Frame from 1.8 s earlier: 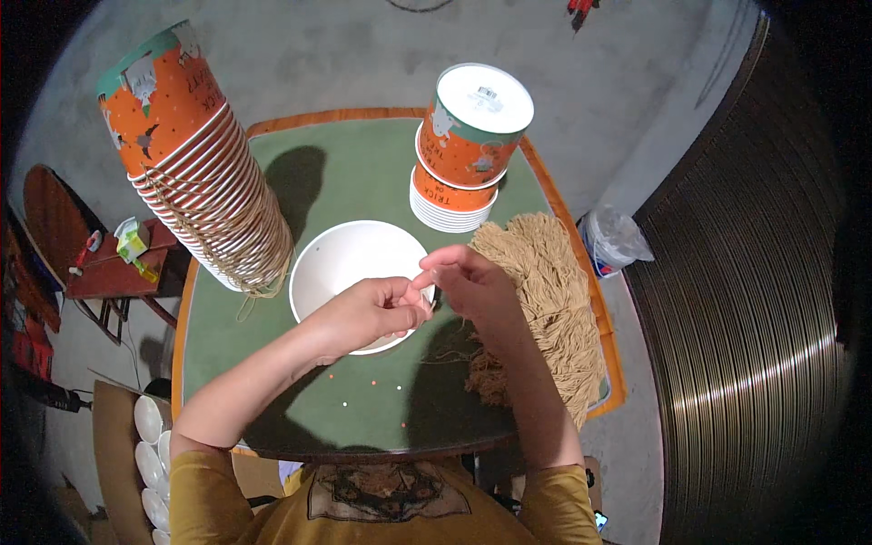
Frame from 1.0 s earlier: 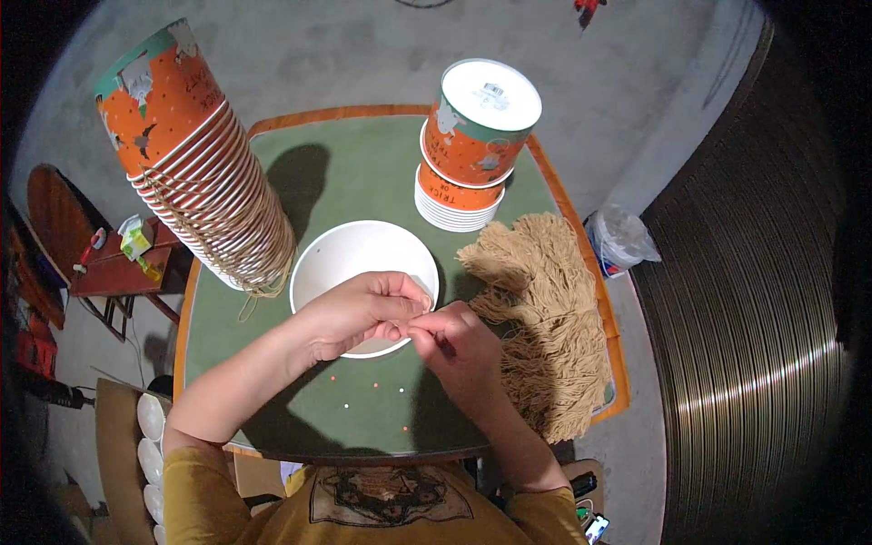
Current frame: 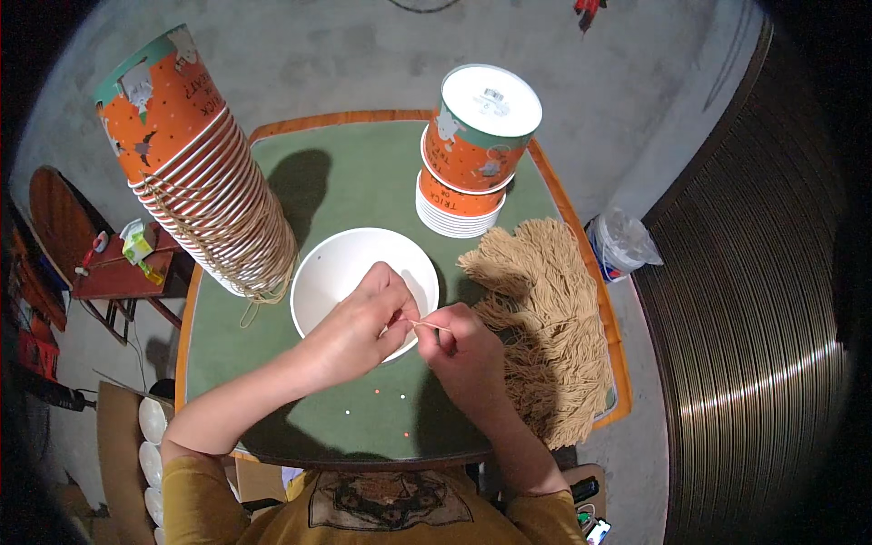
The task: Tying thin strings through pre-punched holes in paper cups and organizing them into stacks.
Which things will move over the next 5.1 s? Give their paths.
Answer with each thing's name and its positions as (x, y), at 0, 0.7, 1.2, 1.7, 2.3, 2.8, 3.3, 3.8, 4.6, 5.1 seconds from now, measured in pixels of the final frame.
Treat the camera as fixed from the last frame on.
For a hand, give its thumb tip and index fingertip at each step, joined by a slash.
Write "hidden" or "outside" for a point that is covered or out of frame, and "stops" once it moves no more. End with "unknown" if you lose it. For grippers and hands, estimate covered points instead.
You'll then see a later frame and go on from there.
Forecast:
thin tan string: (426, 324) (427, 327) (432, 326) (422, 327) (422, 336) (412, 345) (415, 347) (357, 387) stops
left hand: (407, 329)/(412, 315) (414, 328)/(407, 320) (412, 326)/(414, 299) (416, 329)/(415, 300) (420, 327)/(415, 322) (417, 323)/(409, 321) (413, 342)/(408, 330) (330, 350)/(334, 330) (355, 375)/(370, 374) (354, 374)/(366, 375)
right hand: (419, 331)/(429, 323) (424, 333)/(433, 329) (428, 327)/(439, 318) (430, 338)/(434, 326) (424, 345)/(432, 344) (406, 363)/(414, 359) (419, 356)/(422, 353) (358, 425)/(352, 419) (351, 432)/(345, 426) (356, 433)/(353, 425)

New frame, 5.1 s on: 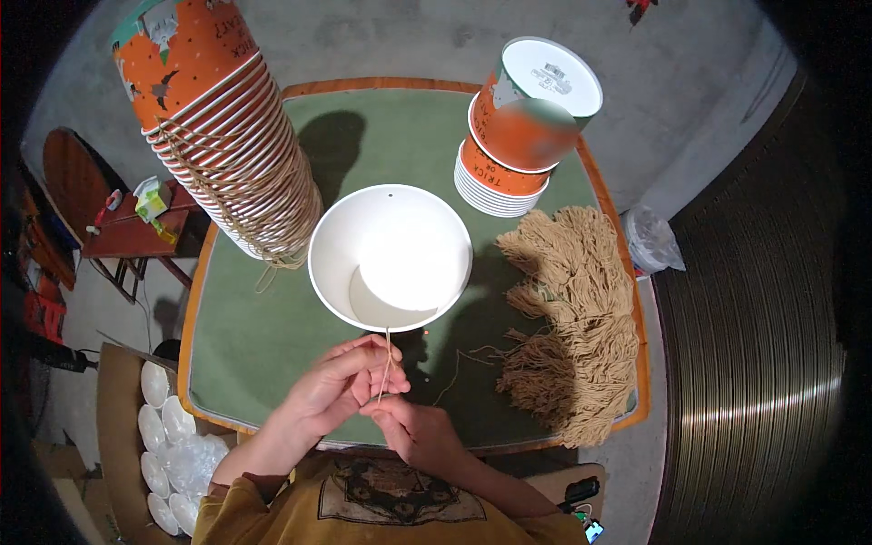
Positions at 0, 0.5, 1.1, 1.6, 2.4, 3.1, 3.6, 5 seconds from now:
orange Halloween paper cup: (390, 259) (390, 259) (400, 247) (408, 248) (359, 297) (358, 306) (358, 306) (369, 298)
thin tan string: (386, 368) (384, 372) (374, 365) (384, 388) (426, 288) (424, 294) (439, 311) (445, 287)
left hand: (379, 354)/(392, 355) (383, 355)/(390, 356) (371, 314)/(382, 317) (371, 327)/(379, 326) (314, 269)/(294, 277) (423, 410)/(421, 365) (402, 426)/(409, 414) (377, 366)/(394, 339)
right hand: (373, 416)/(370, 407) (375, 421)/(374, 409) (378, 417)/(373, 407) (384, 462)/(373, 449) (538, 283)/(528, 309) (508, 303)/(499, 334) (454, 397)/(457, 367) (401, 366)/(417, 370)

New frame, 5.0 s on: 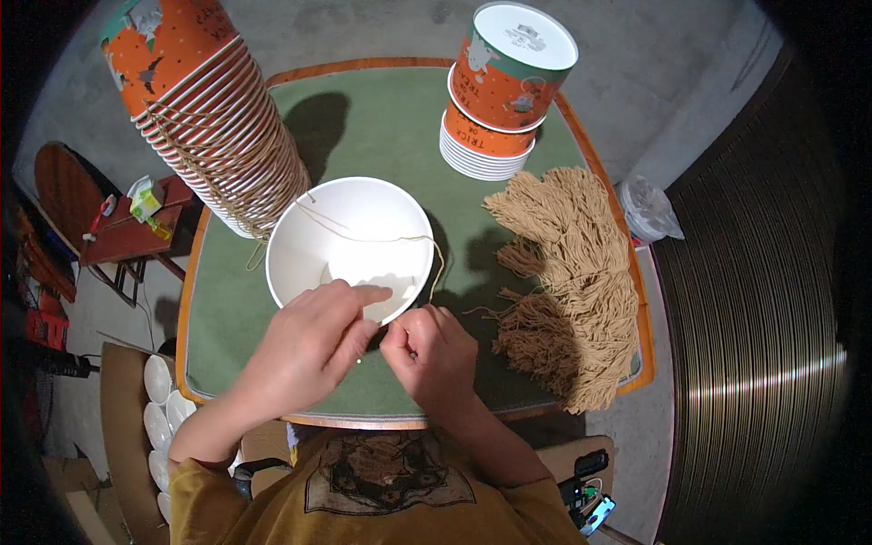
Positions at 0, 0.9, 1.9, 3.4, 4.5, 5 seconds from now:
orange Halloween paper cup: (350, 252) (340, 235) stops
thin tan string: (431, 243) (411, 265) (414, 260) (409, 294) (417, 291) (412, 299)
left hand: (364, 326)/(380, 296) (394, 283)/(393, 275) (415, 293)/(418, 298) (396, 301)/(406, 291) (400, 310)/(397, 297) (396, 307)/(391, 296)
right hand: (392, 329)/(408, 331) (404, 295)/(407, 288) (426, 256)/(420, 244) (418, 314)/(423, 295) (413, 313)/(423, 310) (412, 311)/(421, 308)

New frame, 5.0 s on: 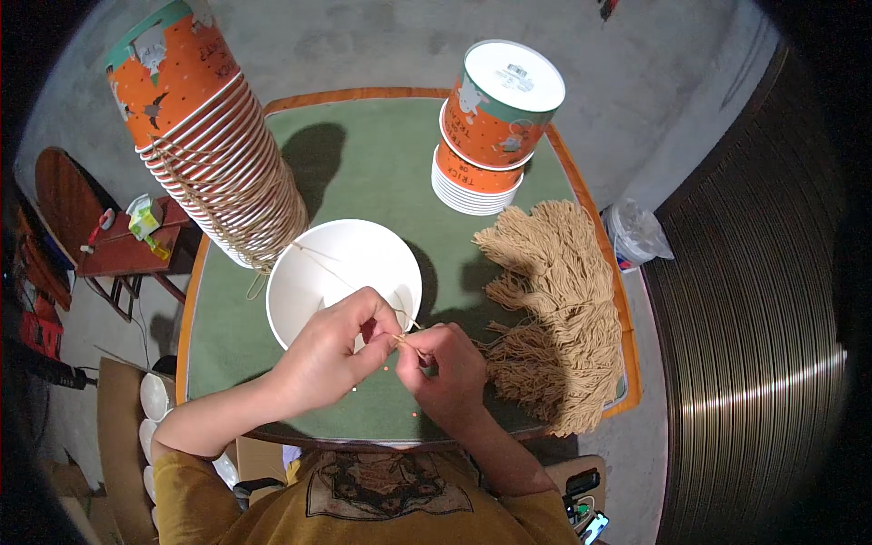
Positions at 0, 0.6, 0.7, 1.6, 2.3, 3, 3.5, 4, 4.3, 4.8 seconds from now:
orange Halloween paper cup: (341, 279) (339, 277) (340, 276) (343, 282) (345, 279) (346, 280) (348, 276) (358, 270) stops
thin tan string: (405, 334) (411, 330) (412, 332) (408, 329) (409, 339) (403, 343) (399, 341) (394, 353) (377, 335) (379, 340)
left hand: (390, 342)/(386, 331) (398, 338)/(401, 303) (399, 339)/(401, 303) (397, 347)/(411, 312) (403, 336)/(398, 333) (390, 349)/(395, 334) (380, 350)/(391, 331) (353, 350)/(354, 334) (329, 352)/(318, 345) (357, 361)/(365, 361)
right hand: (405, 344)/(414, 342) (410, 337)/(421, 333) (409, 339)/(421, 330) (412, 342)/(422, 334) (408, 364)/(415, 357) (400, 363)/(406, 357) (396, 359)/(407, 348) (382, 405)/(378, 389) (366, 393)/(361, 372) (367, 397)/(361, 380)

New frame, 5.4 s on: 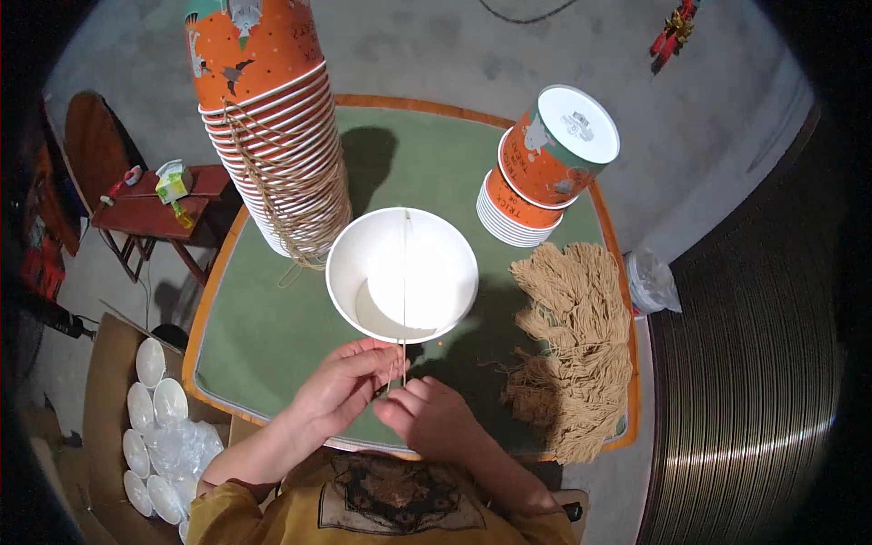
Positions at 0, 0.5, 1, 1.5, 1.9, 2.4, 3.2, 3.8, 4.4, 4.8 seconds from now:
orange Halloween paper cup: (402, 275) (423, 279) (419, 274) (440, 257) outside outside (246, 31) (255, 40) stops
thin tan string: (405, 342) (417, 345) (468, 323) (545, 221) (429, 127) (259, 38) (265, 118) hidden hidden hidden
orange Halloween paper cup: (557, 147) (557, 147) (557, 147) (557, 147) (557, 147) (557, 147) (557, 147) (547, 148) (601, 91) (484, 254)
left hand: (390, 353)/(399, 351) (390, 345)/(399, 346) (366, 329)/(373, 329) (344, 356)/(336, 256) unknown
right hand: (392, 415)/(383, 406) (392, 416)/(389, 407) (469, 366)/(445, 342) (538, 245)/(530, 238) outside outside (302, 66)/(325, 31) (542, 116)/(553, 81) (645, 112)/(657, 112) (528, 339)/(538, 321)

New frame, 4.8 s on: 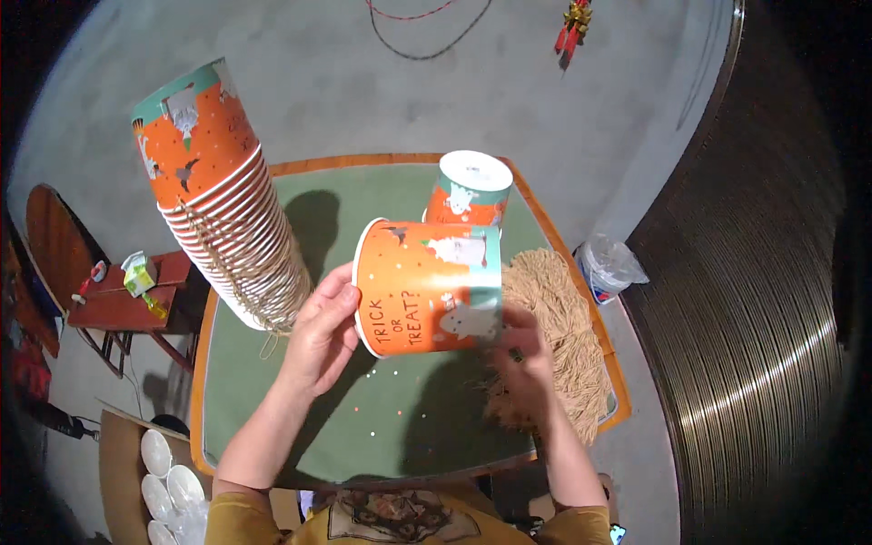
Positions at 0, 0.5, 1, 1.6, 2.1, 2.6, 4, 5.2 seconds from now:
orange Halloween paper cup: (428, 287) (398, 306) (391, 292) (384, 300) (379, 301) stops
thin tan string: hidden hidden hidden hidden hidden (427, 393) (410, 355) (412, 343)
left hand: (348, 283)/(369, 262) (337, 320)/(349, 309) (380, 340)/(401, 319) (383, 371)/(402, 340) (436, 408)/(447, 360) (369, 420)/(369, 425) (395, 360)/(409, 334) (406, 336)/(400, 340)
right hand: (489, 349)/(492, 332) (435, 365)/(436, 361) (452, 386)/(455, 383) (548, 349)/(547, 343) (468, 394)/(463, 383) (482, 378)/(484, 369) (414, 361)/(421, 355) (415, 347)/(420, 346)

